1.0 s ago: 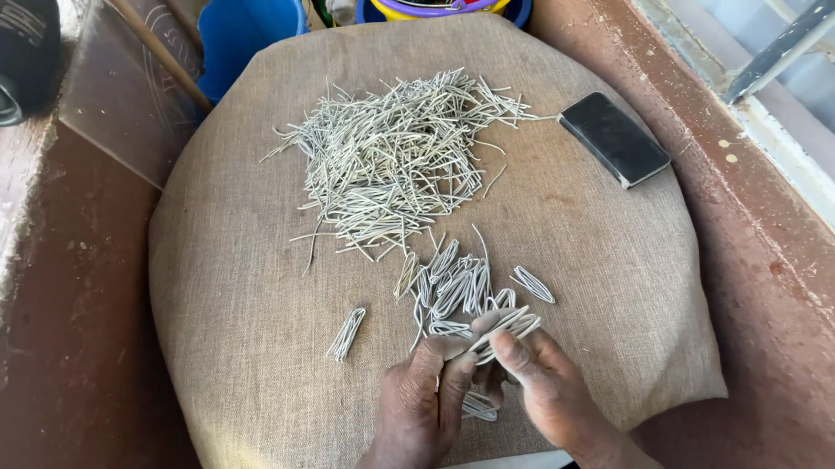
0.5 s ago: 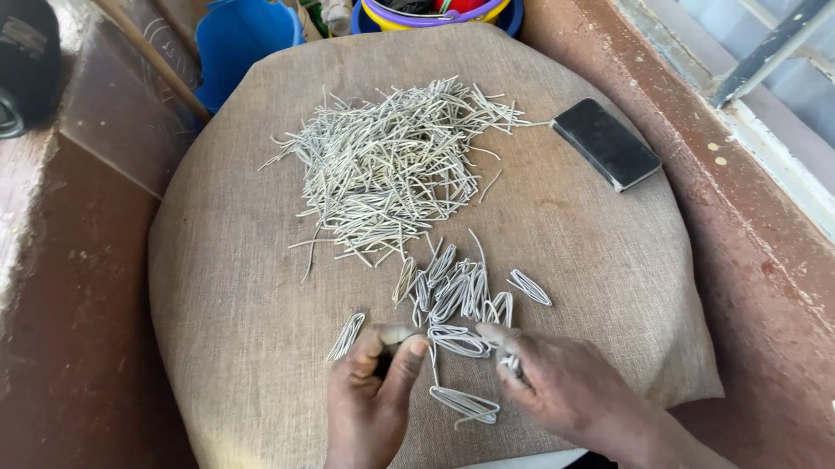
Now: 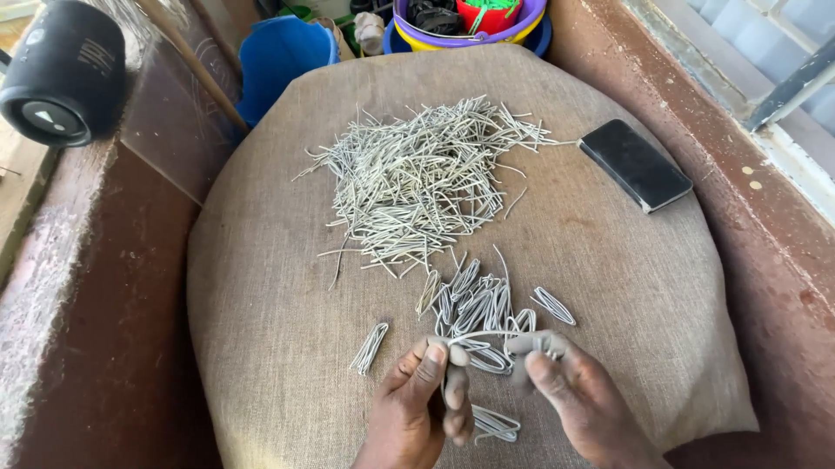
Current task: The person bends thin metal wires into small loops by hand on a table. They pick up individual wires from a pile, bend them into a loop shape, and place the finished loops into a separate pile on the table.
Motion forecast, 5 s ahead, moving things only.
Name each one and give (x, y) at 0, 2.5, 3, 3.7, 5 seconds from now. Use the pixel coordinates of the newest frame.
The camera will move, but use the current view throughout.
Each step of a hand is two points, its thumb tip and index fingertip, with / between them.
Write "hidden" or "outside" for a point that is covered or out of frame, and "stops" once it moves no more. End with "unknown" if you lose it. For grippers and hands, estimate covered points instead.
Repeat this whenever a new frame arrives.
coiled grey wire bundle: (538, 347) (498, 370) (526, 323) (469, 295) (502, 223)
left hand: (445, 348)/(465, 360) (466, 361)/(475, 366) (432, 353)/(448, 349) (416, 279)/(423, 283) (463, 255)/(474, 242)
right hand: (533, 361)/(506, 356) (506, 345)/(481, 347) (517, 333)/(526, 344) (469, 281)/(500, 331) (490, 230)/(492, 211)

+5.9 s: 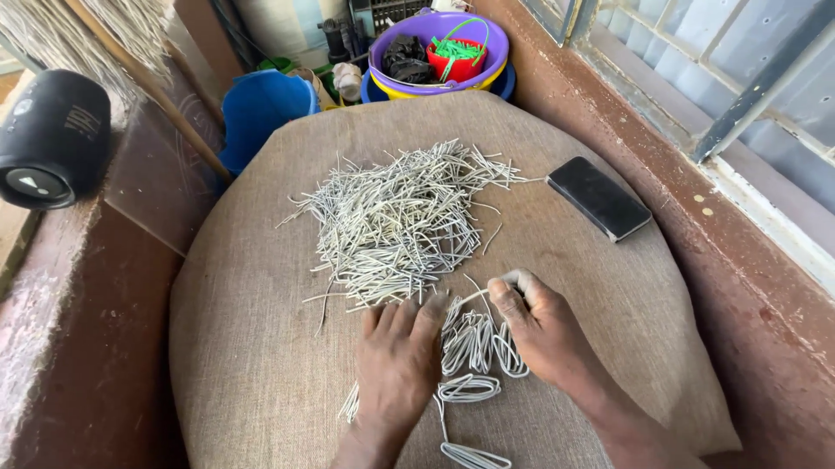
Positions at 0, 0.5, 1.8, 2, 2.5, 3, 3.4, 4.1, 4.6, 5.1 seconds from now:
coiled grey wire bundle: (514, 293) (511, 306) (481, 338) (476, 316) (484, 327) (493, 358) (497, 336) (501, 339) (497, 341) (510, 316)
left hand: (428, 316)/(440, 290) (443, 352)/(442, 358) (449, 334)/(459, 324) (434, 332)/(445, 343) (450, 354)/(472, 366) (414, 355)/(411, 366) (415, 351)/(432, 340) (409, 361)/(398, 353) (423, 354)/(422, 353) (396, 336)/(394, 336)
right hand: (495, 290)/(492, 306) (487, 323)/(506, 349) (462, 346)/(469, 280) (480, 333)/(461, 335) (491, 312)/(472, 317) (487, 388)/(484, 377) (504, 337)/(474, 358) (480, 322)/(506, 364) (484, 333)/(506, 380) (494, 309)/(513, 329)

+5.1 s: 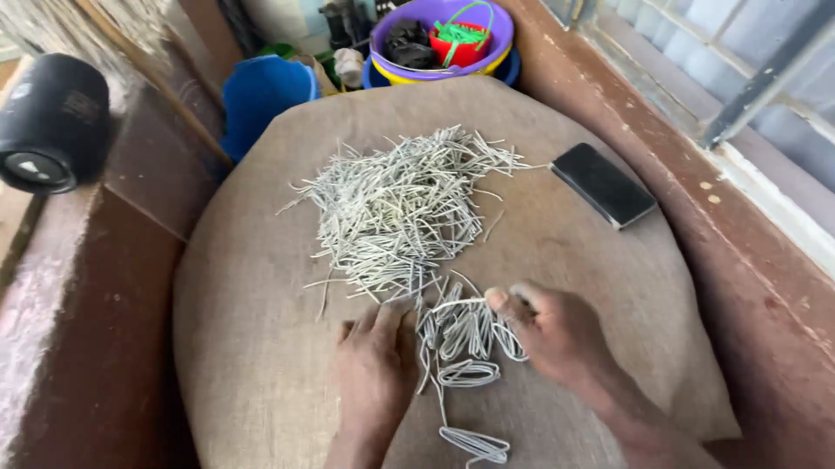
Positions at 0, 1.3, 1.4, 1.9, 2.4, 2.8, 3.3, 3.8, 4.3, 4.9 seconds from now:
coiled grey wire bundle: (517, 306) (528, 331) (531, 327) (452, 356) (446, 370) (524, 330) (538, 328) (532, 332) (544, 313) (502, 322)
left hand: (403, 325)/(401, 324) (438, 352)/(449, 377) (438, 349)/(458, 382) (442, 354)/(441, 347) (429, 360)/(433, 345) (430, 356)/(443, 350) (417, 389)/(450, 375) (448, 353)/(445, 365) (415, 333)/(414, 327) (462, 338)/(468, 338)
right hand: (501, 299)/(520, 319) (506, 335)/(508, 328) (509, 333)/(502, 321) (468, 329)/(482, 380) (464, 336)/(470, 389) (505, 324)/(517, 343) (507, 335)/(523, 357) (507, 332)/(515, 342) (510, 318)/(529, 330) (520, 324)/(510, 302)

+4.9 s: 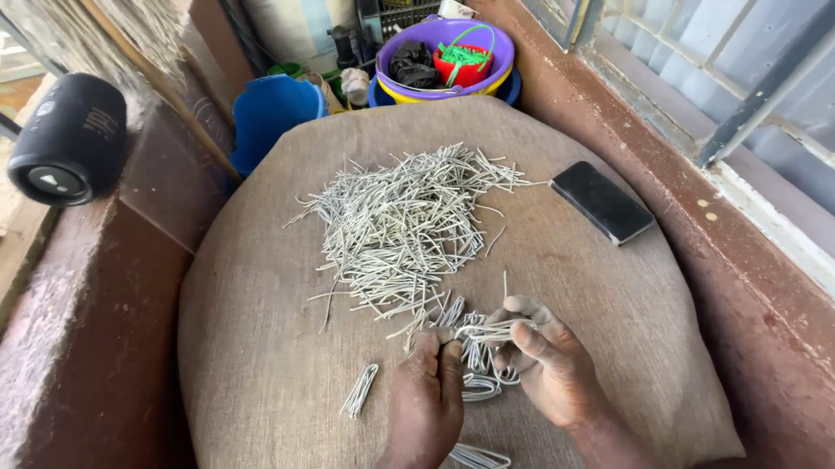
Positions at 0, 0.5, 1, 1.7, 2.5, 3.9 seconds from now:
coiled grey wire bundle: (496, 331) (502, 332) (514, 343) (515, 343) (533, 342) (493, 332)
left hand: (456, 346)/(462, 346) (447, 358)/(457, 364) (425, 352)/(449, 347) (418, 382)/(425, 359) (405, 391)/(438, 371) (459, 345)/(467, 352)
right hand: (514, 333)/(504, 312) (490, 355)/(486, 344) (512, 355)/(488, 363) (482, 351)/(534, 368) (496, 360)/(532, 371) (477, 342)/(483, 344)

